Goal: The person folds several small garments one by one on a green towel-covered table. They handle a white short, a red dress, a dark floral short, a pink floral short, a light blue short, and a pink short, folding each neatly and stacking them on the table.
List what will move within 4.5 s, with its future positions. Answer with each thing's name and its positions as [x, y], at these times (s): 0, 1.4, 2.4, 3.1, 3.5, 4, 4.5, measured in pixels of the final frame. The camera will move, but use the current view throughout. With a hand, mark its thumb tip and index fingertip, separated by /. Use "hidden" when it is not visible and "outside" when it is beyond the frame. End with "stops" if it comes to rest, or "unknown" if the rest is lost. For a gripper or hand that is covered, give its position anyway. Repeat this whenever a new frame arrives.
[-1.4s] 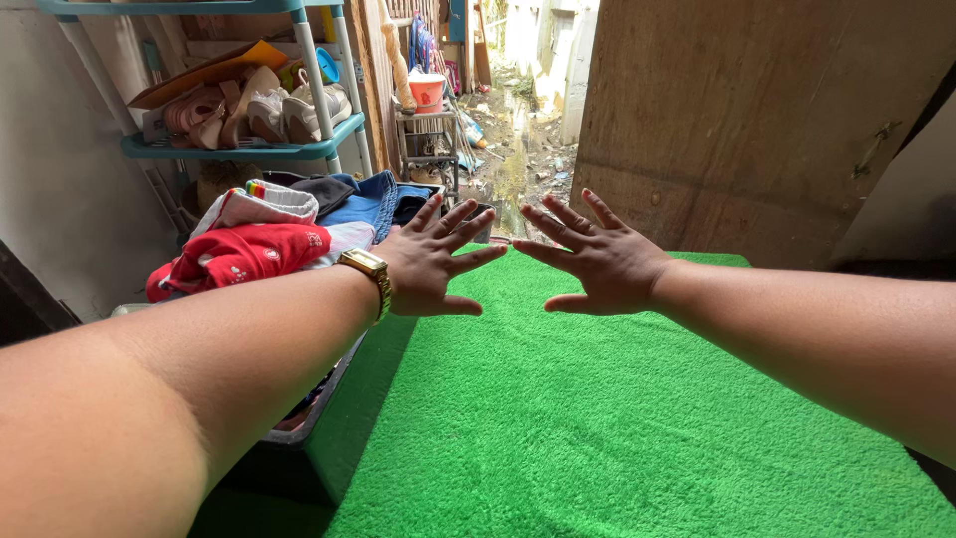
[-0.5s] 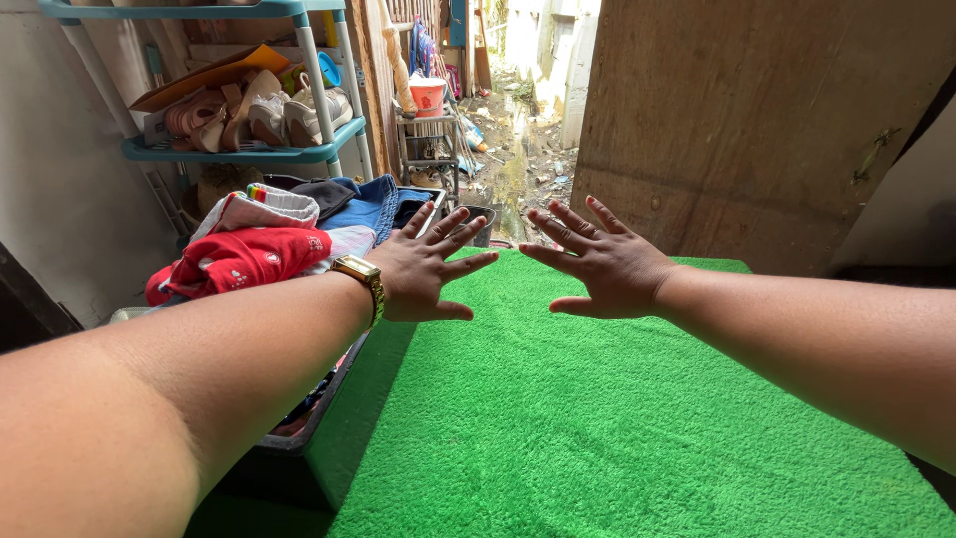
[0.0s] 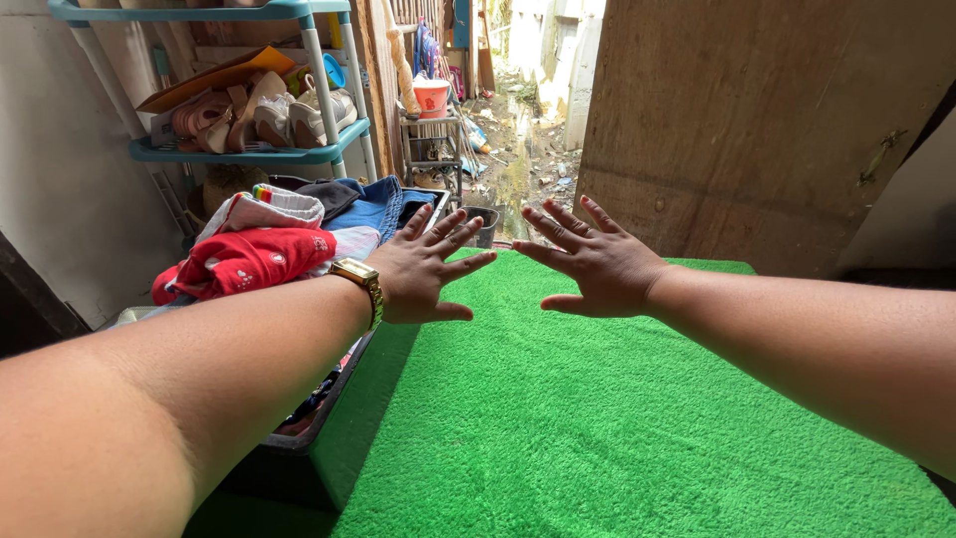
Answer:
white shorts with rainbow stripes: [266, 209] [317, 135] [563, 273] [572, 382] [569, 388] [565, 386] [523, 397]
left hand: [475, 316]/[493, 253] [298, 110]/[295, 102] [509, 195]/[515, 174] [473, 405]/[489, 408] [495, 386]/[497, 355] [502, 373]/[483, 372] [492, 345]/[485, 355]
right hand: [541, 308]/[511, 239] [542, 300]/[539, 295] [630, 240]/[619, 221] [648, 423]/[642, 410] [656, 394]/[651, 385] [639, 390]/[628, 346] [536, 374]/[508, 327]

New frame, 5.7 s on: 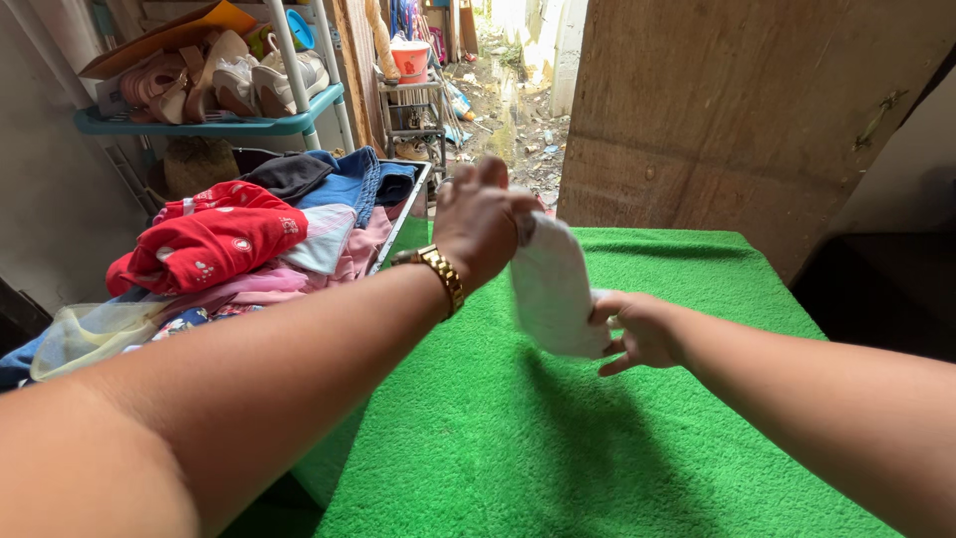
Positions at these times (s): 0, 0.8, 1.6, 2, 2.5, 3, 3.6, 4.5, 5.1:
white shorts with rainbow stripes: [556, 291] [552, 333] [535, 350] [559, 338] [552, 292] [530, 336] [532, 358] [535, 354] [536, 363]
left hand: [531, 222]/[538, 226] [490, 317]/[499, 317] [483, 372]/[473, 333] [530, 329]/[517, 304] [509, 293]/[512, 281] [493, 379]/[490, 345] [497, 361]/[481, 321] [514, 405]/[510, 353] [502, 355]/[495, 362]
right hand: [587, 321]/[582, 301] [625, 337]/[628, 343] [531, 421]/[531, 355] [524, 407]/[526, 339] [560, 270]/[544, 260] [558, 352]/[550, 351] [560, 362]/[580, 328] [528, 413]/[528, 357] [561, 372]/[600, 336]

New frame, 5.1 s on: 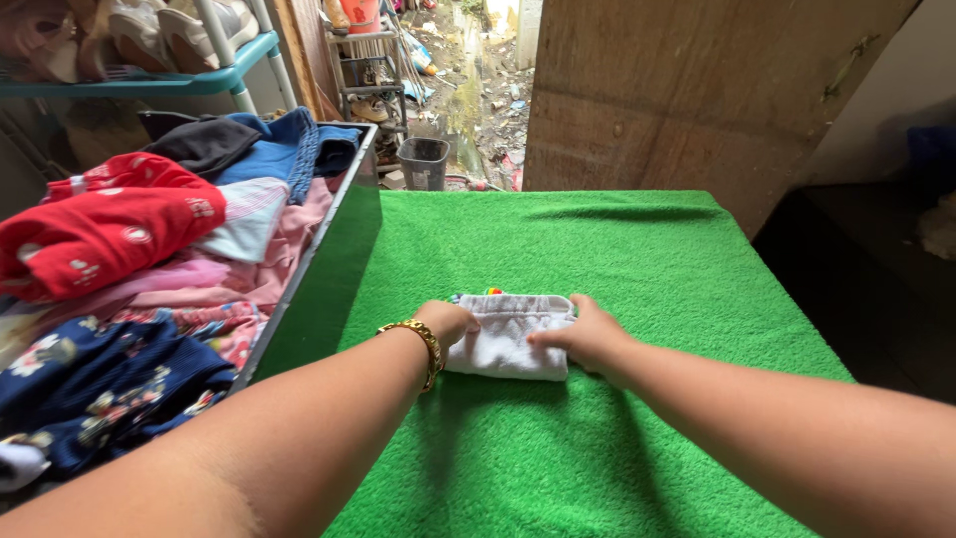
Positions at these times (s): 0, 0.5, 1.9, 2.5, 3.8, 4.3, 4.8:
white shorts with rainbow stripes: [511, 335] [614, 251] [682, 239] stops
red dress with white print: [105, 227] [105, 227] [105, 227] [105, 227] [417, 190] [521, 179] [513, 192]
left hand: [475, 329]/[469, 337] [565, 264]/[542, 240] [581, 232]/[592, 215] [284, 194]/[299, 176] [371, 158]/[375, 134] [456, 152]/[437, 141] [445, 98]/[439, 92]
right hand: [536, 344]/[575, 304] [643, 258]/[672, 234] [664, 196]/[670, 193] [364, 150]/[382, 144] [453, 97]/[419, 108] [582, 95]/[576, 75] [593, 157]/[605, 142]

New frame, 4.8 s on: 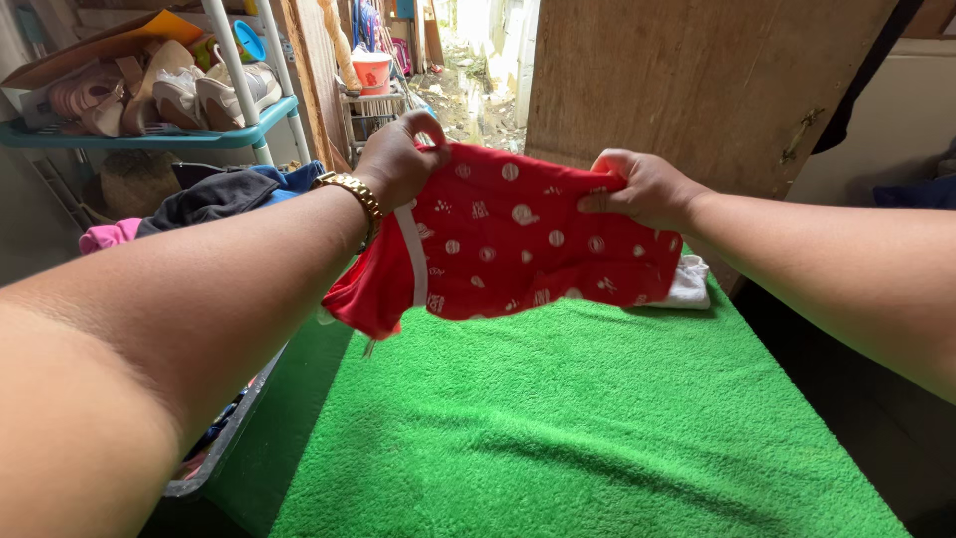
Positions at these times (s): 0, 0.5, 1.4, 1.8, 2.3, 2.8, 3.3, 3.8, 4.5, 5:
red dress with white print: [511, 239] [484, 293] [499, 287] [507, 288] [517, 234] [525, 199] [536, 333] [517, 340] [526, 328] [538, 388]
left hand: [451, 157]/[446, 152] [509, 214]/[537, 171] [462, 208]/[466, 199] [414, 252]/[425, 229] [379, 152]/[394, 156] [386, 196]/[386, 183] [401, 401]/[415, 392] [377, 402]/[392, 365] [417, 403]/[417, 395] [423, 458]/[443, 432]
right hand: [583, 209]/[594, 196] [517, 248]/[479, 206] [583, 284]/[560, 274] [641, 234]/[627, 242] [658, 138]/[637, 137] [699, 195]/[698, 181] [697, 379]/[705, 370] [657, 427]/[648, 369] [691, 323]/[680, 318] [727, 417]/[718, 422]

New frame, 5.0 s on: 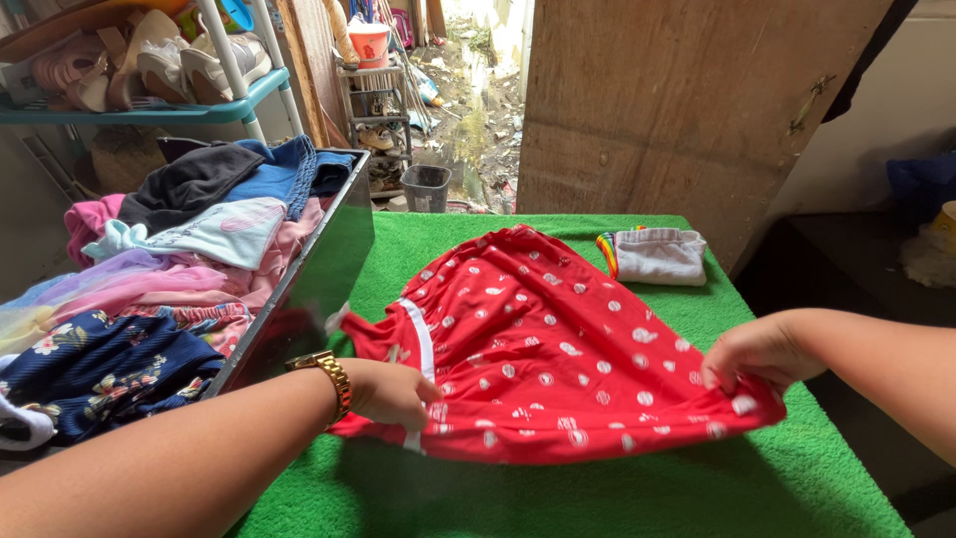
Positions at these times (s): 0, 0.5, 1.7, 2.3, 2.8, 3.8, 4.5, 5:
red dress with white print: [538, 359] [539, 322] [527, 231] [518, 271] [588, 283] [530, 331] [521, 330] [510, 311]
left hand: [421, 425]/[442, 401] [415, 325]/[415, 313] [390, 190]/[383, 195] [401, 297]/[401, 296] [383, 214]/[410, 222] [412, 422]/[406, 385] [356, 407]/[367, 370] [375, 360]/[384, 357]
right hand: [727, 389]/[717, 394] [713, 298]/[699, 296] [703, 159]/[689, 157] [674, 234]/[634, 226] [734, 125]/[706, 139] [627, 441]/[645, 407] [666, 400]/[649, 389] [632, 320]/[630, 318]

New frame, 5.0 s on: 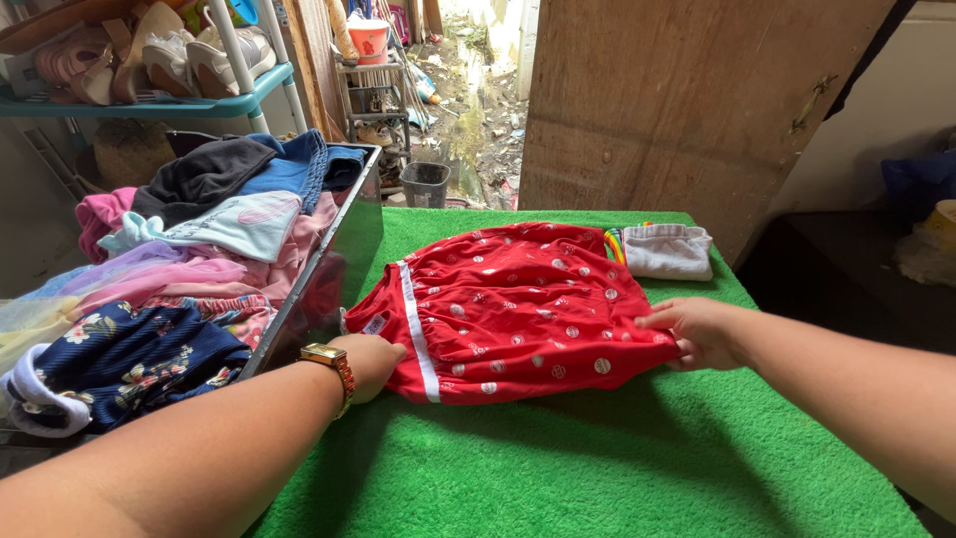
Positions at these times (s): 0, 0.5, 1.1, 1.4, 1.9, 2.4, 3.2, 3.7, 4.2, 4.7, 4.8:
red dress with white print: [515, 314] [514, 309] [534, 332] [544, 363] [520, 329] [523, 328] [529, 326] [517, 323] [532, 348] [554, 370] [554, 370]
left hand: [381, 365]/[390, 362] [358, 410]/[381, 364] [339, 403]/[367, 398] [321, 426]/[337, 422] [326, 371]/[325, 365] [407, 371]/[415, 358] [421, 360]/[393, 337] [416, 404]/[429, 369] [402, 443]/[425, 425] [444, 410]/[432, 401] [434, 396]/[429, 377]
right hand: [638, 321]/[634, 320] [682, 276]/[680, 262] [772, 384]/[744, 375] [786, 420]/[765, 423] [676, 301]/[671, 301] [653, 333]/[675, 348] [650, 295]/[644, 308] [657, 314]/[647, 306] [693, 368]/[698, 365] [663, 333]/[657, 318] [648, 337]/[646, 324]

